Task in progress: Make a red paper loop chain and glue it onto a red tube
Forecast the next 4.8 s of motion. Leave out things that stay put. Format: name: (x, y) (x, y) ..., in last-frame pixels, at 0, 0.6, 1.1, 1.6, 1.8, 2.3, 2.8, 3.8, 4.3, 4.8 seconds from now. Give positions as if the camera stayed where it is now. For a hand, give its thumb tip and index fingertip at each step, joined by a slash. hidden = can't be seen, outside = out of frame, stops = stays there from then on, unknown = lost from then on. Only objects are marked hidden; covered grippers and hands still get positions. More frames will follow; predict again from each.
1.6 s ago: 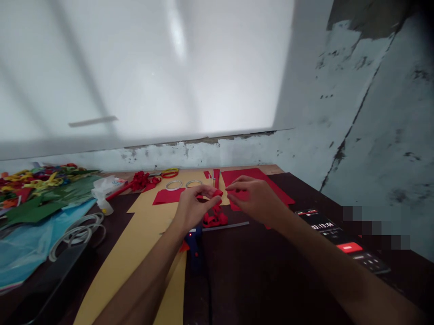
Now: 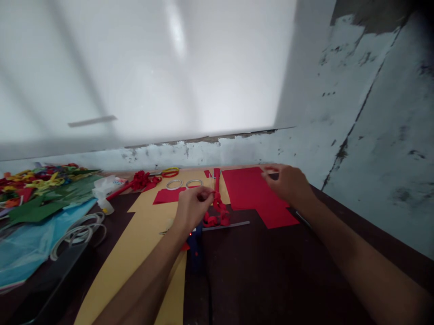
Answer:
left hand: (214, 194)/(214, 194) (217, 194)/(218, 192) (216, 196)/(221, 191) (218, 198)/(224, 195) (218, 198)/(224, 193) (219, 197)/(221, 192) (222, 194)/(219, 195) (218, 190)/(218, 197) (215, 187)/(212, 199) (209, 182)/(204, 196)
right hand: (265, 174)/(264, 169) (221, 195)/(225, 199) (222, 199)/(227, 202) (222, 200)/(226, 204) (222, 199)/(227, 204) (226, 195)/(229, 200) (230, 191)/(231, 194) (229, 191)/(228, 192) (226, 192)/(224, 196) (267, 184)/(263, 176)

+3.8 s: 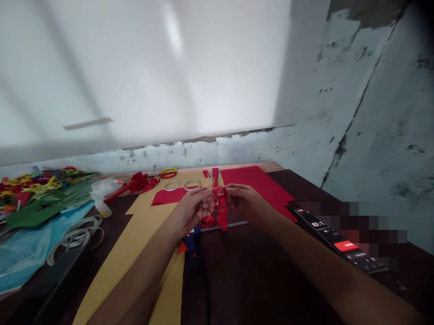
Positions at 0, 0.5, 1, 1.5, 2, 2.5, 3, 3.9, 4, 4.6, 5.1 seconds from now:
red paper loop chain: (222, 213) (216, 214) (214, 211) (214, 212) (213, 214) (224, 191) (233, 196) (251, 191) (251, 191) (248, 193) (248, 193)
left hand: (215, 190)/(214, 197) (212, 188)/(209, 199) (205, 182)/(200, 197) (204, 183)/(199, 196) (200, 181)/(200, 189) (206, 189)/(205, 195) (204, 188)/(200, 194) (230, 196)/(226, 198) (230, 195)/(228, 196) (289, 209)/(283, 203) (258, 195)/(259, 207)
right hand: (225, 191)/(225, 193) (223, 192)/(221, 196) (265, 183)/(261, 175) (228, 207)/(223, 201) (223, 214)/(221, 211) (237, 191)/(234, 184) (266, 202)/(256, 200) (279, 186)/(270, 179) (279, 186)/(272, 178) (259, 174)/(254, 170) (252, 181)/(247, 179)

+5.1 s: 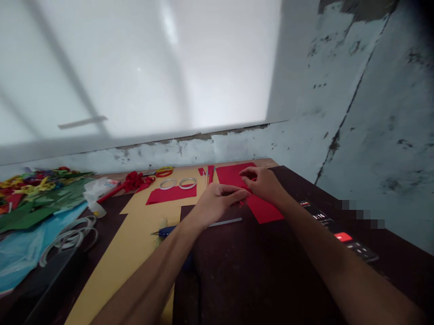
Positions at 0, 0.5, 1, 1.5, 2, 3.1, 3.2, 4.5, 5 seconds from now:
left hand: (248, 193)/(250, 204) (260, 213)/(262, 202) (238, 188)/(239, 188) (210, 176)/(210, 179) (153, 183)/(145, 189) (180, 201)/(180, 205) (180, 198)/(179, 204) unknown
right hand: (244, 178)/(240, 176) (235, 188)/(231, 187) (231, 192)/(229, 193) (251, 194)/(250, 194) (258, 207)/(265, 199) (259, 211)/(264, 201) (259, 211)/(264, 202) (259, 212)/(264, 200) (262, 211)/(263, 199)

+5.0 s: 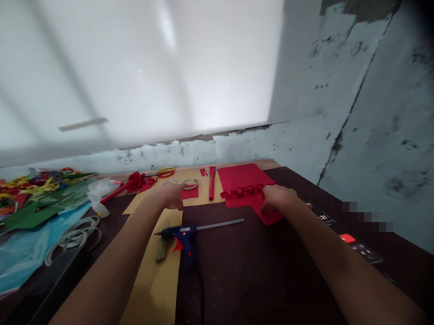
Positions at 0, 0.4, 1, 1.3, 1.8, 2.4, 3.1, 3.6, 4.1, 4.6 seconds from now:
small red paper sheet: (267, 210) (247, 193) (231, 184) (223, 178) (219, 181) (235, 170) (235, 172) stops
left hand: (180, 210)/(188, 193) (196, 185)/(197, 181) (233, 190)/(230, 182) (222, 185)/(217, 175) (223, 189)/(209, 165) (219, 187)/(212, 189) (216, 180)/(218, 185) (184, 179)/(186, 186) (207, 184)/(203, 189) (203, 177)/(200, 189)
right hand: (264, 212)/(264, 200) (245, 197)/(240, 183) (230, 187)/(233, 169) (230, 183)/(232, 173) (236, 187)/(226, 181) (244, 173)/(240, 176) stops

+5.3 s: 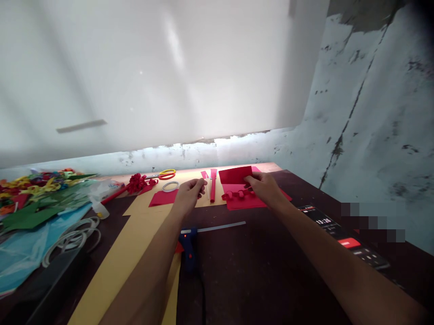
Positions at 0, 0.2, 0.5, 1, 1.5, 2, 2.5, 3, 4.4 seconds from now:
left hand: (206, 179)/(207, 186) (208, 181)/(205, 187) (205, 178)/(205, 185) (206, 181)/(205, 183) (210, 182)/(206, 185) (206, 179)/(204, 186) (208, 179)/(204, 185) (211, 181)/(210, 181) (182, 169)/(175, 157)

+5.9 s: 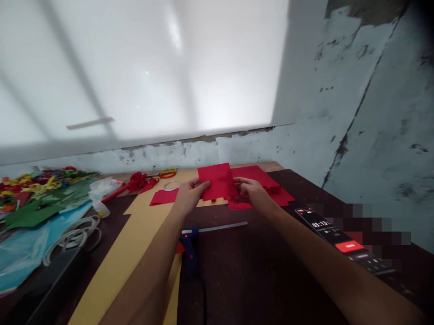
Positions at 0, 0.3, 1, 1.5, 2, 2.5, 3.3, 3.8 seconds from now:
small red paper sheet: (216, 181) (221, 186) (220, 186) (224, 187) (220, 188) stops
left hand: (212, 182)/(213, 180) (215, 185)/(213, 182) (208, 178)/(203, 168) (215, 179)/(217, 172) (220, 183)/(222, 178) (220, 183)/(216, 177) (218, 182)/(212, 167) (216, 180)/(212, 167)
right hand: (236, 188)/(227, 183) (235, 179)/(232, 185) (230, 184)/(231, 188) (227, 186)/(225, 189) (228, 183)/(221, 186) (226, 189)/(224, 193) (226, 187)/(225, 196) (226, 188)/(226, 197)

